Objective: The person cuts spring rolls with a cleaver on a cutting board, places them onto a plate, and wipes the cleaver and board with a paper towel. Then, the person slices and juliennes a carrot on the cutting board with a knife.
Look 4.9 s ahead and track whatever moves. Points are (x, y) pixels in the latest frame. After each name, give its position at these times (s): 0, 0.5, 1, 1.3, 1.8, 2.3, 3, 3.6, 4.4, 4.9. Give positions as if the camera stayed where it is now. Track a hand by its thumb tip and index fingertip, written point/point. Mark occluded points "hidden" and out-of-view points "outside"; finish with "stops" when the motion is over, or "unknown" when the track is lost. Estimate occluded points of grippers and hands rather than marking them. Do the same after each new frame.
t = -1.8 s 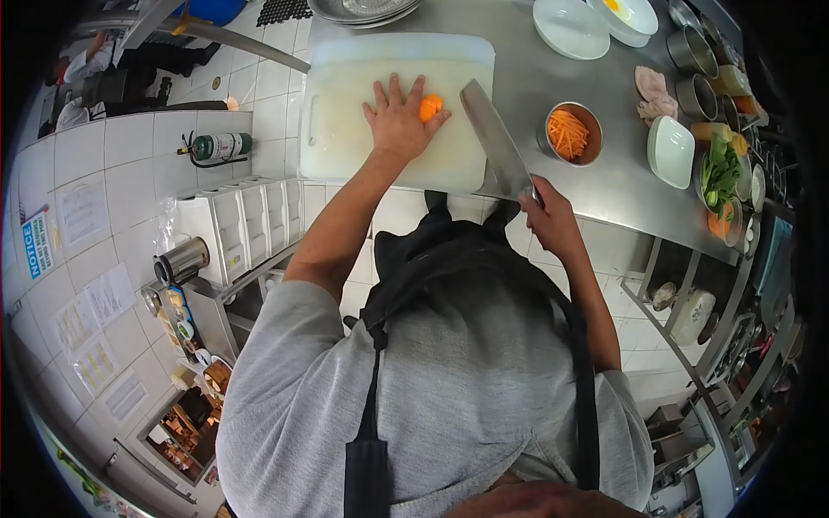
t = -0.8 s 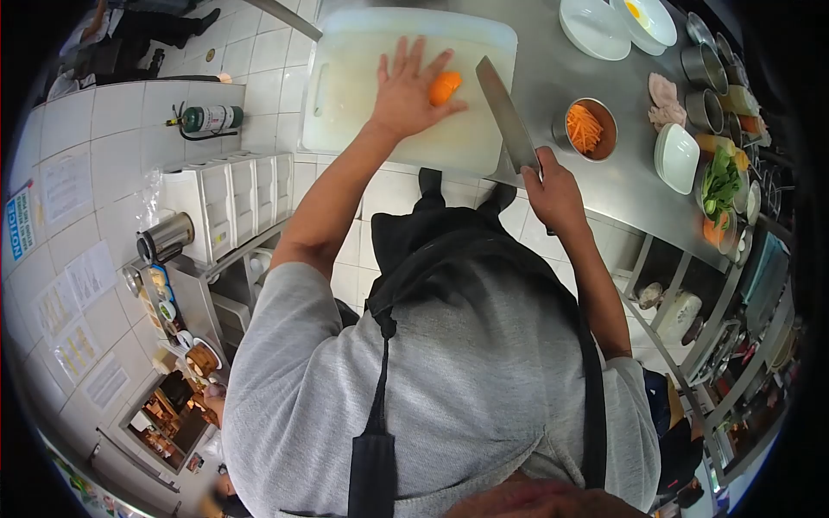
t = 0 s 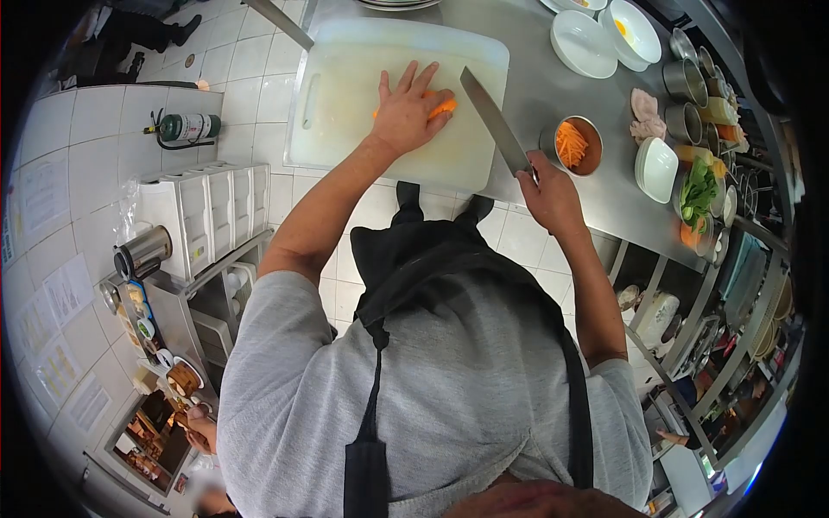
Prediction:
kitchen knife: (499, 126) (500, 127) (495, 123) (485, 118) (494, 126) (480, 109) (464, 99) (453, 94) stops
left hand: (448, 116)/(449, 93) (389, 61)/(382, 33) (443, 100)/(444, 64) (397, 65)/(392, 39) (408, 130)/(409, 110) (433, 119)/(438, 98) (425, 119)/(425, 93) stops
right hand: (522, 174)/(529, 161) (521, 175)/(528, 160) (519, 171)/(524, 155) (516, 160)/(519, 142) (535, 172)/(533, 155) (526, 147)/(519, 132) (511, 129)/(505, 119) (508, 124)/(500, 113) (505, 123)/(493, 110) (500, 121)/(489, 108)

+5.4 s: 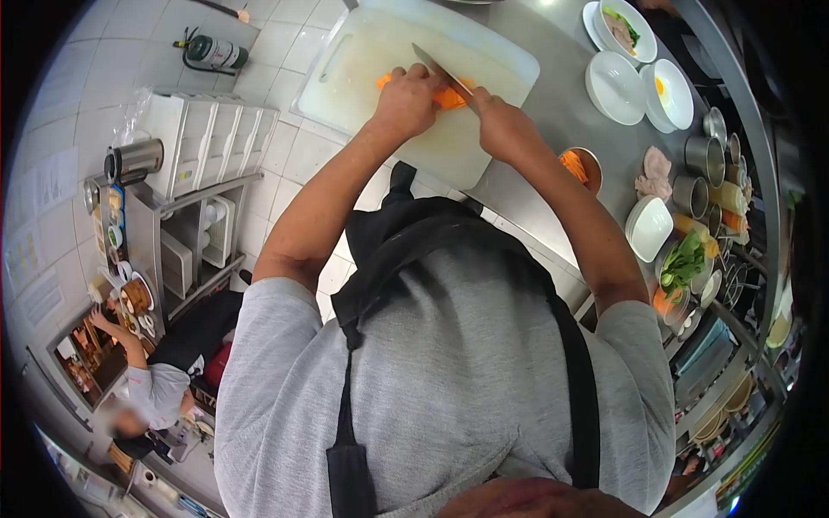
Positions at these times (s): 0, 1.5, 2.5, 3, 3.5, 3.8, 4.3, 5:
kitchen knife: (452, 82) (456, 85) (446, 82) (441, 82) (438, 80) (440, 83) (432, 79) (430, 81)
left hand: (431, 106)/(441, 86) (413, 92)/(434, 81) (413, 93)/(429, 81) (412, 95)/(428, 83) (402, 85)/(418, 71) (402, 89)/(420, 77) stops
right hand: (492, 121)/(486, 105) (492, 125)/(486, 107) (484, 122)/(479, 107) (478, 123)/(473, 109) (471, 123)/(469, 108) (474, 128)/(472, 112) (467, 123)/(464, 107) (461, 125)/(460, 109)

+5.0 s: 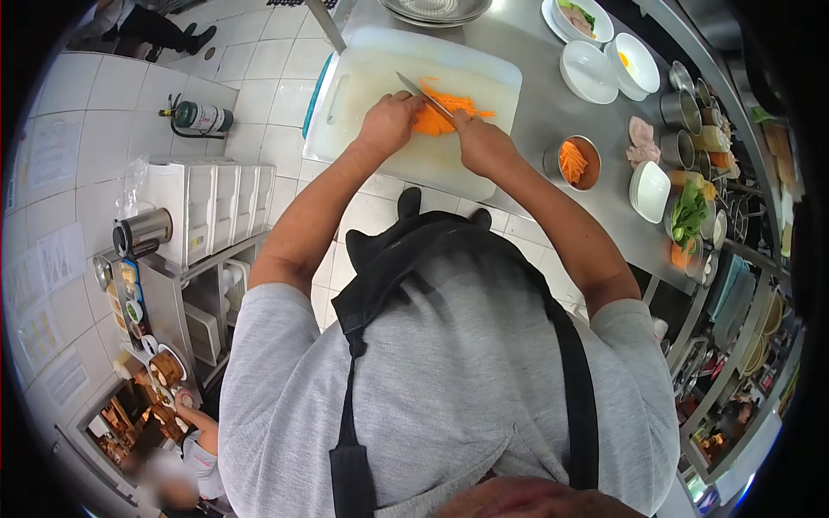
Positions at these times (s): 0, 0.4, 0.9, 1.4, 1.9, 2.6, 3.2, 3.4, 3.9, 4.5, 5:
left hand: (410, 117)/(422, 107) (409, 120)/(420, 110) (409, 119)/(419, 109) (410, 117)/(421, 108) (409, 116)/(419, 107) (406, 117)/(415, 110) (386, 122)/(394, 105) (390, 131)/(394, 113) (397, 138)/(398, 120) stops
right hand: (472, 140)/(467, 125) (472, 145)/(467, 129) (472, 149)/(467, 133) (472, 147)/(468, 132) (469, 146)/(464, 131) (465, 150)/(460, 136) stops

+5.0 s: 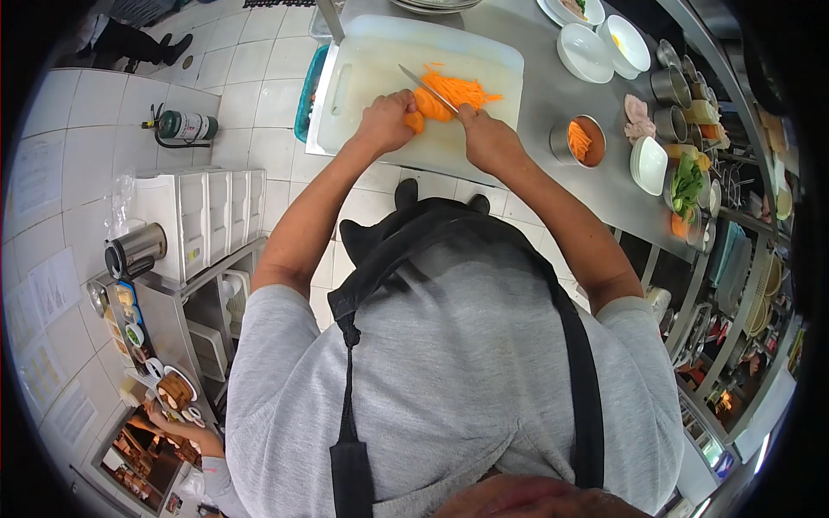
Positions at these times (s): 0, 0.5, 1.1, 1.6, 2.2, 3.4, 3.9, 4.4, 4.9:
kitchen knife: (437, 96) (439, 96) (441, 96) (443, 96) (445, 98) (452, 108) (443, 103) stops
left hand: (409, 125)/(408, 110) (408, 113)/(406, 94) (409, 112)/(425, 91) (411, 107)/(426, 92) (409, 104)/(423, 100) stops

